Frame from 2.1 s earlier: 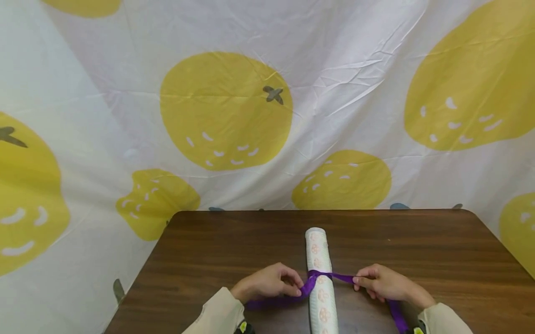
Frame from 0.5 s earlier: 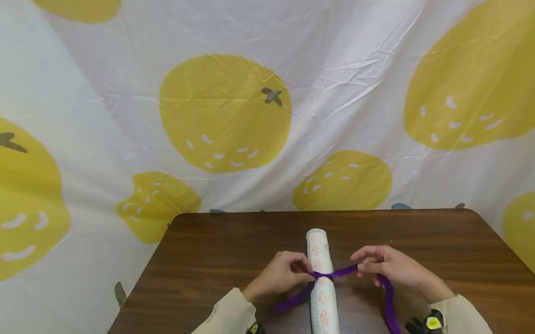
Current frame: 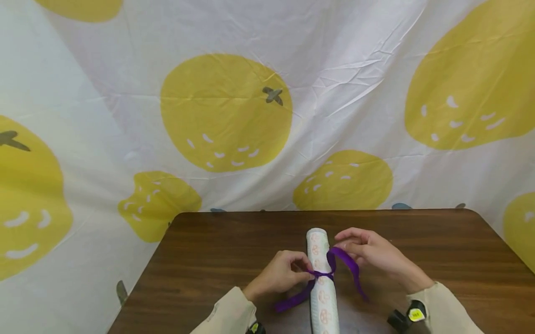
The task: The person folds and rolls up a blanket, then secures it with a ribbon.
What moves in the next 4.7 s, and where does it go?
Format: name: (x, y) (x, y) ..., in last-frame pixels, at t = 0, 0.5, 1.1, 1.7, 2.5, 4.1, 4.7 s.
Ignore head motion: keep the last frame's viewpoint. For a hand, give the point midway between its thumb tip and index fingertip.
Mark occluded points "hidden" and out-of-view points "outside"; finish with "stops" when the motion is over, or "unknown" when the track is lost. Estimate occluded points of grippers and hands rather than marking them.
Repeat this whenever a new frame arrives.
left hand: (313, 269) (314, 268) (313, 267) (314, 266) (316, 260) (291, 256) (297, 283)
right hand: (337, 238) (316, 230) (292, 229) (310, 242) (315, 264) (318, 264) (317, 260)

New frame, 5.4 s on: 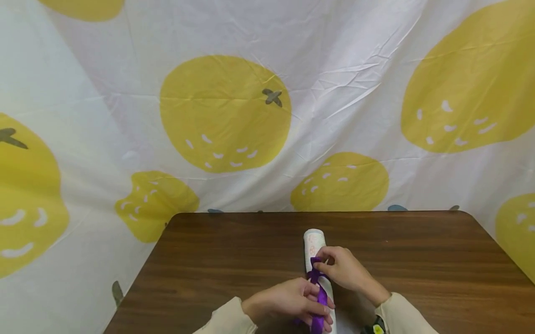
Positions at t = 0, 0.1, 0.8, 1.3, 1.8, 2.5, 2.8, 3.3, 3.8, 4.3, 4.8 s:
left hand: (331, 303) (335, 306) (320, 278) (314, 257) (313, 255) (313, 253) (317, 260) (320, 267) stops
right hand: (315, 260) (315, 260) (315, 261) (313, 262) (315, 263) (321, 277) (323, 276) (326, 273) (329, 270) (325, 263) (323, 266)

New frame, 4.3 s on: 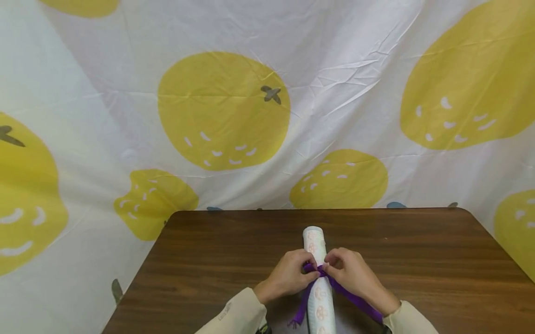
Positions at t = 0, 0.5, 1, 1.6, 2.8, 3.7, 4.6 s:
left hand: (318, 267) (316, 266) (313, 263) (311, 263) (314, 261) (307, 258) (303, 260)

